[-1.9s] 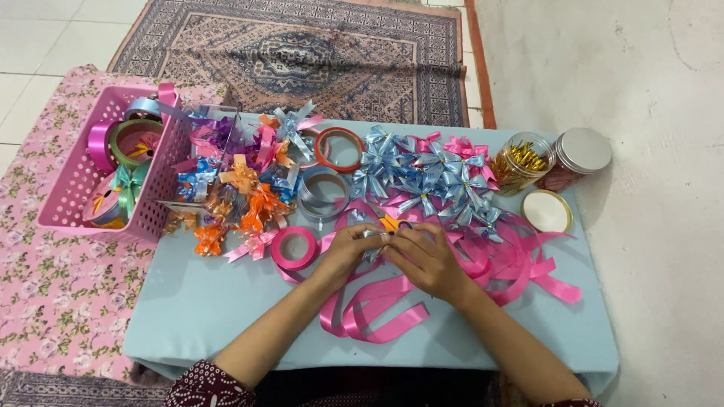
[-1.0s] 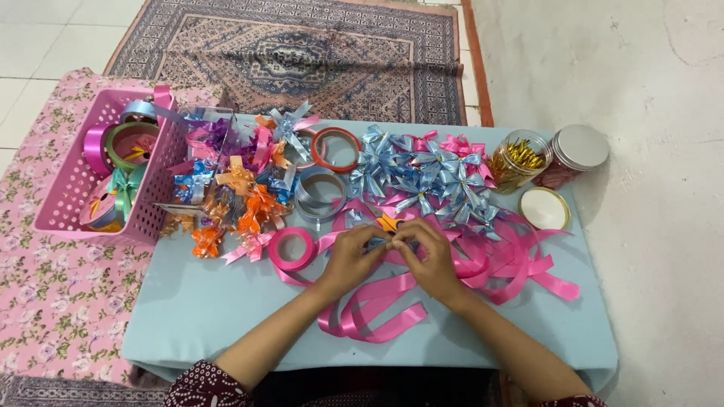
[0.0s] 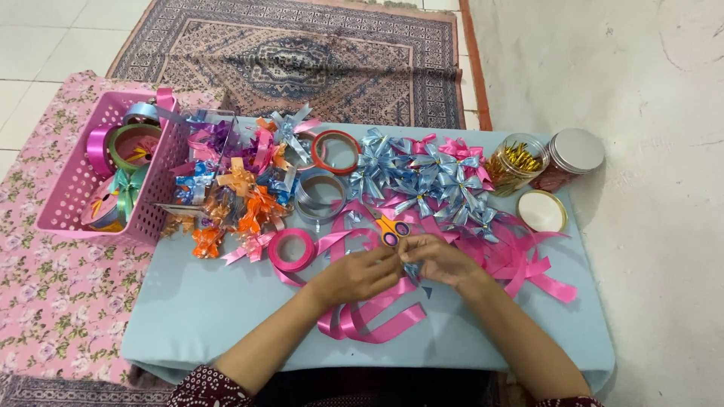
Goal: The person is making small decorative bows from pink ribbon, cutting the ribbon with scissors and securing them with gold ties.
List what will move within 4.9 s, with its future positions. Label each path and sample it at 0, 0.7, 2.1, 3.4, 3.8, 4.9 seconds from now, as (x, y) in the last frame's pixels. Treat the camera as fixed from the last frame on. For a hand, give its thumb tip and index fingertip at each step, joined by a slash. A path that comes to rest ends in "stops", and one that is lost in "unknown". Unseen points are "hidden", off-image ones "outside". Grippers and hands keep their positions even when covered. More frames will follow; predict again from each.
light blue ribbon bow: (409, 269) (386, 248) (379, 250) (389, 233) (376, 232) (382, 249)
left hand: (399, 269)/(404, 269) (384, 249)/(390, 245) (389, 247)/(392, 250) (387, 241)/(389, 232) (384, 238)/(382, 230) (383, 250)/(382, 245)
right hand: (399, 258)/(399, 257) (392, 246)/(390, 244) (396, 246)/(389, 249) (400, 236)/(396, 218) (389, 251)/(393, 244) (397, 260)/(403, 263)

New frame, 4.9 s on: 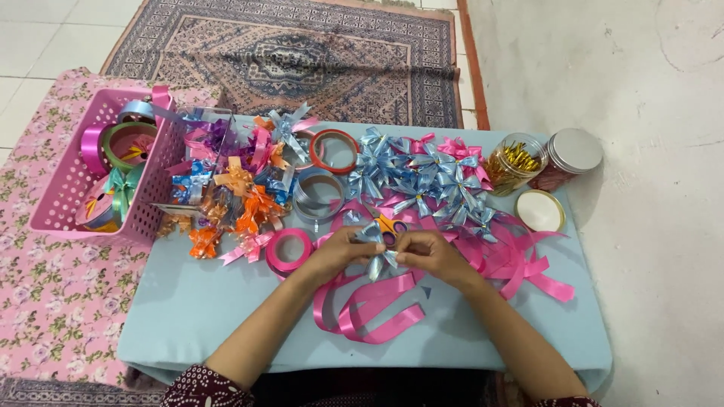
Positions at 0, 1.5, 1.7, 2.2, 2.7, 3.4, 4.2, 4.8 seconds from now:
light blue ribbon bow: (379, 249) (381, 268) (378, 257) (374, 248) (371, 269) (369, 246) (373, 249) (381, 257)
left hand: (379, 249)/(379, 244) (382, 266)/(389, 266) (383, 252)/(389, 255) (379, 245)/(383, 248) (379, 265)/(377, 266) (372, 245)/(366, 245) (376, 253)/(376, 246) (382, 258)/(383, 258)
right hand: (394, 260)/(399, 262) (395, 279)/(395, 280) (391, 271)/(388, 264) (388, 259)/(386, 254) (386, 276)/(379, 285) (382, 280)/(382, 265) (401, 236)/(393, 233) (391, 254)/(391, 241)

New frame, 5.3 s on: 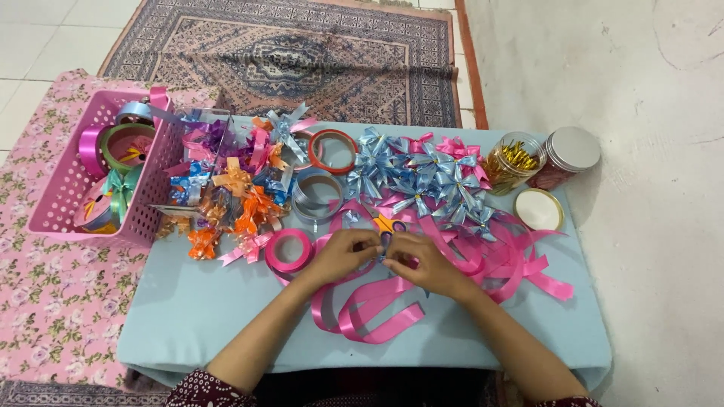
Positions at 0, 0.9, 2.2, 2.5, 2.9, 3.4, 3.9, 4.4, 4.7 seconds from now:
light blue ribbon bow: (381, 253) (386, 231) (382, 237) (383, 238) (383, 237) (379, 238) (376, 235) (382, 230) (377, 236)
left hand: (378, 252)/(382, 255) (342, 198)/(373, 215) (380, 246)/(381, 237) (382, 246)/(381, 237) (383, 244)/(381, 237) (381, 240)/(380, 235) (377, 229)/(377, 230) (378, 238)/(380, 229) (378, 236)/(375, 233)
right hand: (382, 259)/(389, 260) (392, 251)/(398, 259) (387, 241)/(393, 235) (388, 238)/(393, 235) stops

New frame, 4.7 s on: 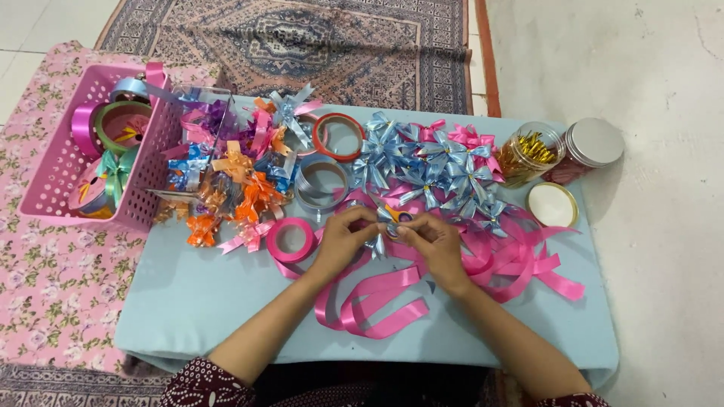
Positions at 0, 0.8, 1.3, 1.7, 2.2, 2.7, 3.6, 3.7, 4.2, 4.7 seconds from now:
left hand: (384, 230)/(382, 227) (382, 222)/(374, 215) (386, 224)/(378, 222) (387, 230)/(377, 229) (381, 231)/(371, 230) (390, 242)/(387, 232) (381, 223)/(371, 234) (382, 223)/(371, 233) (393, 239)/(385, 233) (384, 237)/(386, 225)
right hand: (398, 231)/(400, 226) (393, 236)/(393, 233) (396, 231)/(393, 228) (389, 238)/(393, 230) (395, 236)/(406, 226) (399, 232)/(404, 226) (396, 230)/(407, 245) (395, 233)/(405, 246) (395, 235)/(401, 230) (397, 234)/(397, 226)

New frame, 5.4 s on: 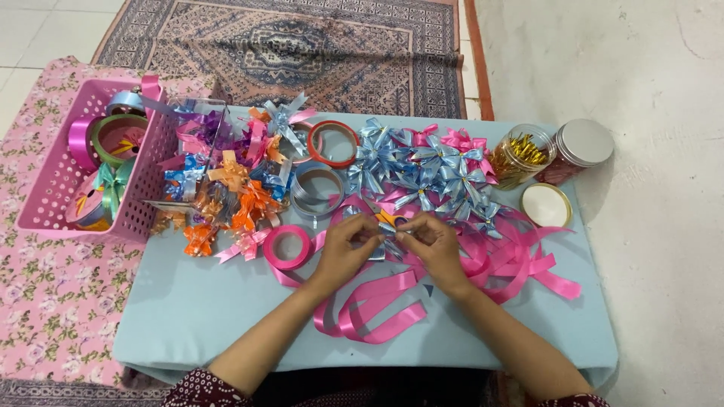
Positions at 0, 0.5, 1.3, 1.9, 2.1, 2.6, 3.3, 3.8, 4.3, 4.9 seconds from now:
light blue ribbon bow: (385, 236) (384, 236) (387, 244) (368, 220) (379, 227) (383, 232) (387, 235) (389, 249) (386, 257) (391, 283)
left hand: (386, 241)/(381, 237) (380, 237)/(380, 235) (385, 245)/(383, 242) (367, 216)/(361, 214) (378, 226)/(371, 221) (381, 233)/(374, 229) (385, 238)/(383, 224) (387, 254)/(391, 243) (390, 258)/(395, 254) (398, 278)/(397, 279)
right hand: (395, 238)/(397, 231) (392, 239)/(397, 233) (390, 246)/(395, 237) (408, 225)/(409, 218) (387, 239)/(387, 222) (389, 241)/(397, 234) (397, 234)/(399, 217) (396, 241)/(389, 228) (394, 256)/(397, 255) (394, 271)/(419, 274)

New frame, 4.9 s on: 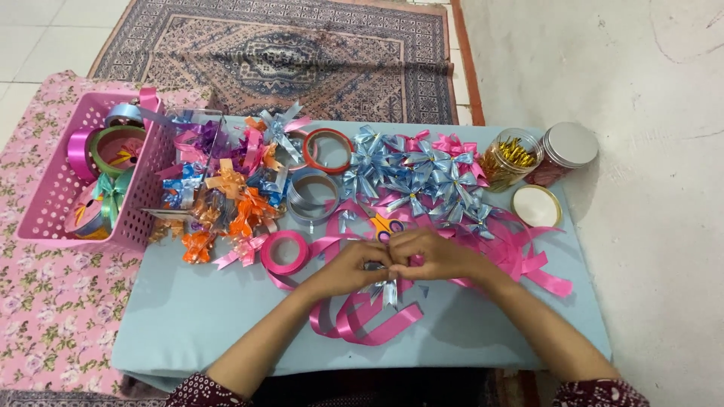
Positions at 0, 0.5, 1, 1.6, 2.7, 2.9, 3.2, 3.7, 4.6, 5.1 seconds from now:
light blue ribbon bow: (387, 282) (379, 265) (376, 238) (375, 236) (379, 233) (408, 199) (452, 158) stops
left hand: (393, 278)/(393, 278) (384, 260)/(386, 256) (382, 241)/(377, 234) (377, 232)/(372, 231) (375, 230)/(370, 220) (366, 218)/(363, 198) (368, 222)/(369, 205) (370, 224)/(376, 211) (352, 237)/(361, 223) (347, 218)/(348, 209)
right hand: (389, 270)/(413, 272) (385, 241)/(386, 242) (382, 243)/(386, 250) (378, 248)/(384, 253) (393, 238)/(387, 235) (427, 208)/(419, 199) (472, 184)/(469, 165) (494, 176)/(490, 167) (380, 256)/(376, 249) (379, 259)/(369, 249)

